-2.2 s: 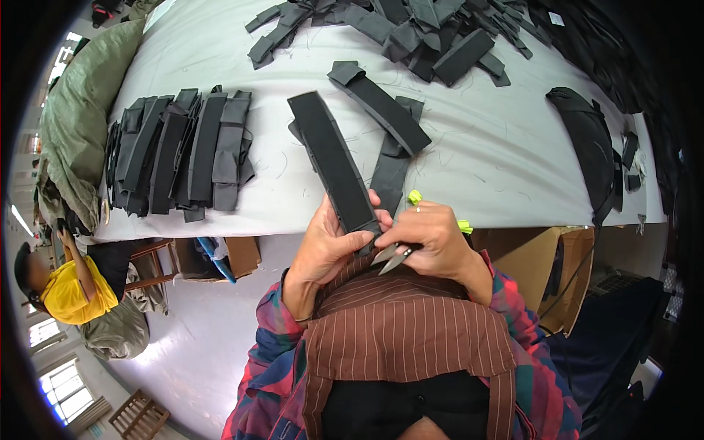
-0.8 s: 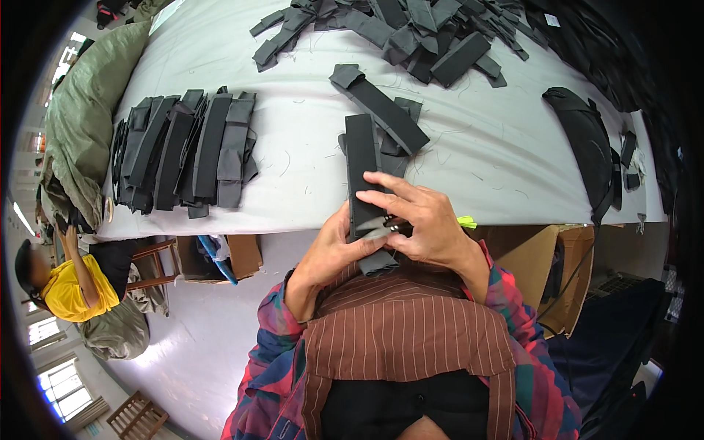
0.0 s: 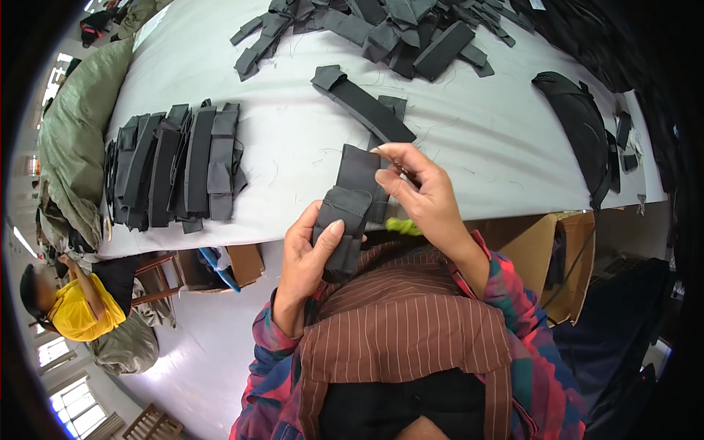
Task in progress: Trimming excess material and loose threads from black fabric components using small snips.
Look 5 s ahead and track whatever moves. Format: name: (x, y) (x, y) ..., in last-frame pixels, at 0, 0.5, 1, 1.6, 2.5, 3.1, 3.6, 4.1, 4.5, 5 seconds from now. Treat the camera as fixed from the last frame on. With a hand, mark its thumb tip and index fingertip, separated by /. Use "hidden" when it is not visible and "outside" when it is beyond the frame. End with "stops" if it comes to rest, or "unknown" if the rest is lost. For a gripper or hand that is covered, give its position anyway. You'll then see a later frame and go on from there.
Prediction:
black padded fabric strap: (348, 209) (342, 207) (347, 208) (349, 210) (365, 211) (359, 211) (343, 186) (346, 186) (339, 173) (325, 178)
thread snips with neon yellow cord: (400, 172) (385, 208) (384, 202) (383, 202) (398, 194) (397, 195) (390, 233) (389, 223) (394, 205) (392, 197)
left hand: (343, 224)/(349, 209) (337, 213)/(342, 201) (344, 213)/(346, 201) (344, 212)/(348, 200) (358, 229)/(362, 219) (354, 228)/(348, 220) (352, 216)/(334, 187) (344, 208)/(342, 185) (362, 215)/(347, 183) (349, 203)/(333, 179)
right hand: (378, 175)/(379, 167) (390, 214)/(389, 203) (384, 209)/(385, 197) (383, 208)/(385, 197) (388, 202)/(388, 188) (388, 208)/(378, 191) (381, 227)/(366, 220) (378, 240)/(366, 210) (374, 214)/(375, 206) (384, 211)/(386, 191)

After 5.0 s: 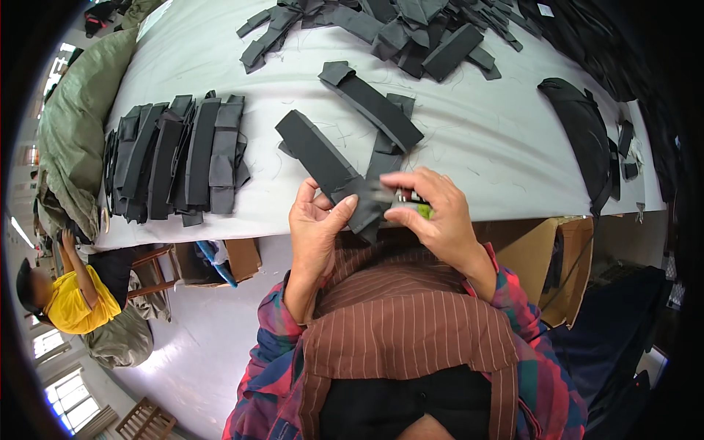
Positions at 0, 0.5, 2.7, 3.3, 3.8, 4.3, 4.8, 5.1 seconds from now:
black padded fabric strap: (330, 174) (327, 175) (364, 235) (363, 247) (366, 256) (361, 250) stops
thread snips with neon yellow cord: (398, 196) (396, 219) (379, 187) (385, 197) (380, 227) (371, 171) (381, 239) (386, 226)
left hand: (354, 200)/(337, 175) (353, 199)/(335, 177) (358, 193)/(367, 190) (356, 207)/(366, 201) (357, 211)/(356, 189) (330, 193)/(356, 200) (323, 194)/(345, 207) (323, 197)/(345, 203)
right hand: (389, 210)/(392, 189) (387, 226)/(388, 212) (390, 187)/(381, 177) (381, 202)/(381, 189) (375, 234)/(369, 217) (356, 184)/(356, 183) (376, 246)/(377, 231) (384, 233)/(386, 222)

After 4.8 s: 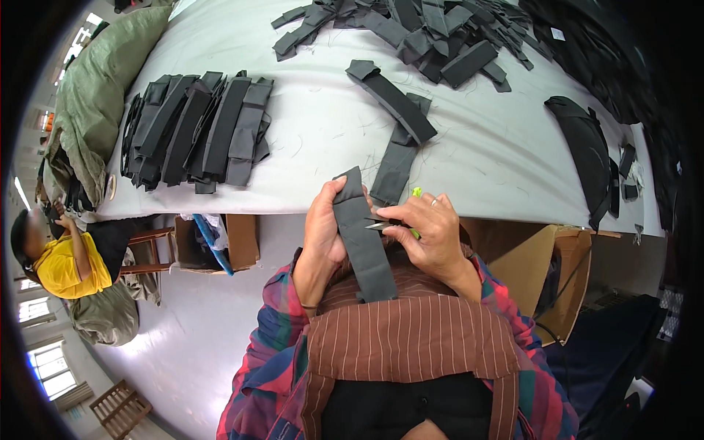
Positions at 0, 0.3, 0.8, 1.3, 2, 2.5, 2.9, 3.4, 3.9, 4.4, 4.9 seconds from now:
black padded fabric strap: (362, 234) (364, 233) (367, 236) (368, 232) (366, 231) (367, 233) (370, 236) (363, 228) (365, 228) (376, 236) (381, 238)
thread snips with neon yellow cord: (391, 222) (396, 211) (371, 227) (388, 206) (396, 200) (373, 234) (392, 207) (378, 231) (385, 229) (390, 227) (395, 228)
left hand: (338, 177)/(357, 191) (338, 179)/(358, 188) (353, 173)/(364, 176) (355, 177)/(369, 176) (357, 190)/(376, 194) (351, 188)/(365, 199) (347, 192)/(371, 201) (335, 176)/(355, 190) (342, 179)/(357, 186) (359, 181)/(373, 186) (367, 182)/(386, 189)
right hand: (384, 229)/(387, 214) (393, 218)/(397, 206) (374, 232)/(374, 219) (370, 223)/(377, 178) (384, 216)/(383, 188) (380, 239)/(362, 220) (400, 219)/(383, 195) (383, 238)/(379, 220) (386, 238)/(390, 224) (395, 230)/(398, 220) (402, 233)/(400, 220)

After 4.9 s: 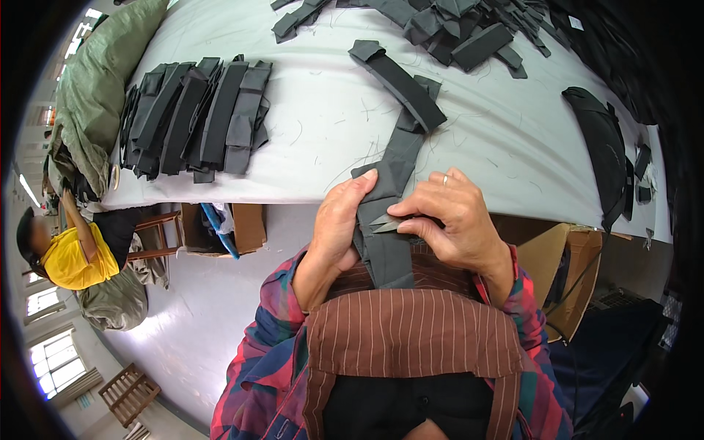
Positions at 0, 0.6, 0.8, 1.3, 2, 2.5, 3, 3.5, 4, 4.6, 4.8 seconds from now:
black padded fabric strap: (382, 231) (389, 228) (389, 225) (384, 222) (384, 224) (387, 231) (389, 219) (397, 219) (399, 219) (386, 211) (383, 209)
thread snips with neon yellow cord: (396, 222) (411, 223) (405, 228) (391, 229) (395, 225) (393, 208) (441, 131) (419, 192) (441, 152) (391, 223) (380, 226)
left hand: (367, 171)/(388, 179) (377, 172)/(398, 183) (377, 173)/(397, 182) (370, 168)/(388, 183) (361, 161)/(389, 176) (355, 165)/(380, 172) (359, 172)/(389, 173) (414, 233)/(409, 196) (403, 194)/(397, 174) (374, 167)/(383, 173) (372, 162)/(386, 173)
right hand: (403, 228)/(401, 214) (416, 233)/(414, 218) (412, 233)/(419, 223) (397, 237)/(402, 222) (398, 235)/(398, 217) (395, 216)/(386, 189) (436, 151)/(429, 125) (408, 220)/(415, 166) (412, 164)/(410, 153) (394, 213)/(387, 198) (391, 214)/(386, 203)

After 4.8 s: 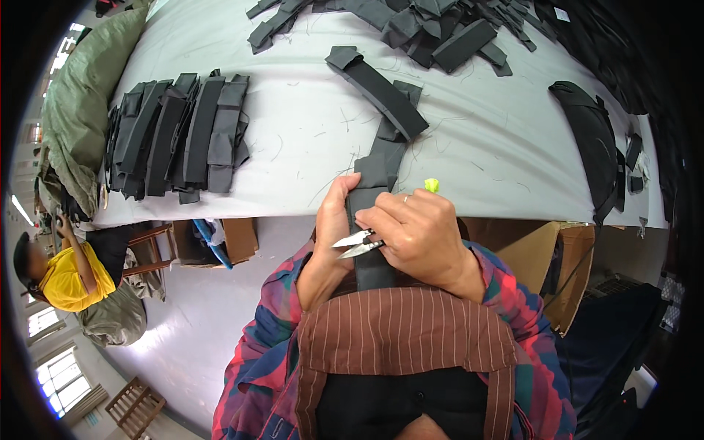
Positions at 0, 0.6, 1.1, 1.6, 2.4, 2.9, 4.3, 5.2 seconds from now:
black padded fabric strap: (367, 222) (374, 221) (376, 229) (377, 221) (368, 225) (384, 238) (376, 178) (377, 184)
thread snips with neon yellow cord: (364, 241) (418, 188) (383, 217) (415, 184) (392, 215) (422, 179) (402, 219) (388, 171)
left hand: (355, 174)/(369, 184) (356, 173)/(369, 179) (356, 176)/(371, 178) (355, 171)/(374, 175) (341, 172)/(374, 181) (379, 204)/(391, 190) (373, 176)/(379, 174) (377, 181)/(375, 170)
right hand: (375, 228)/(370, 218) (403, 198)/(410, 177) (381, 224)/(387, 210) (393, 198)/(403, 181) (397, 222)/(396, 206) (395, 186)/(400, 175) (388, 219)/(384, 202) (395, 173)/(388, 162)

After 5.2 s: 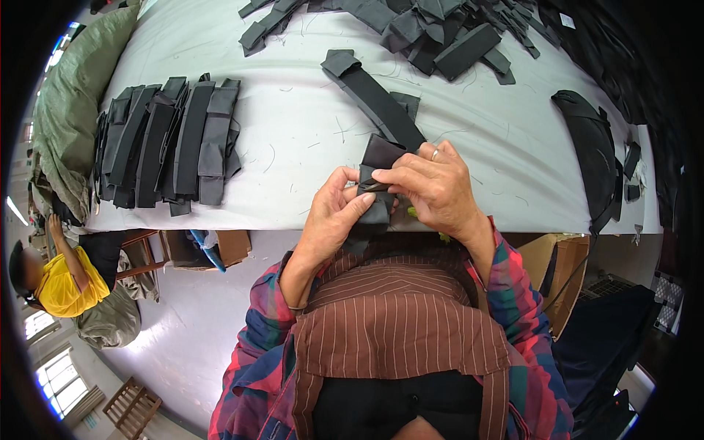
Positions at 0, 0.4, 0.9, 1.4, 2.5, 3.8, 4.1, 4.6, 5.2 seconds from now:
black padded fabric strap: (373, 198) (377, 195) (346, 185) (336, 188) (307, 192) (327, 199) (333, 204) (362, 230) (349, 252)
thread snips with neon yellow cord: (385, 186) (417, 160) (399, 235) (377, 263) (386, 214) (366, 205) (408, 204) (369, 159) (389, 214)
left hand: (373, 195)/(371, 183) (377, 200)/(372, 187) (344, 206)/(331, 189) (313, 185)/(324, 168) (339, 224)/(313, 176) (358, 232)/(336, 194) (330, 198)/(299, 155) (362, 220)/(345, 165) (356, 217)/(363, 194)
right hand: (392, 187)/(385, 177) (396, 173)/(401, 154) (386, 230)/(377, 219) (391, 248)/(374, 239) (394, 221)/(395, 208) (381, 209)/(376, 205) (408, 210)/(397, 197) (387, 162)/(379, 150) (386, 218)/(380, 196)

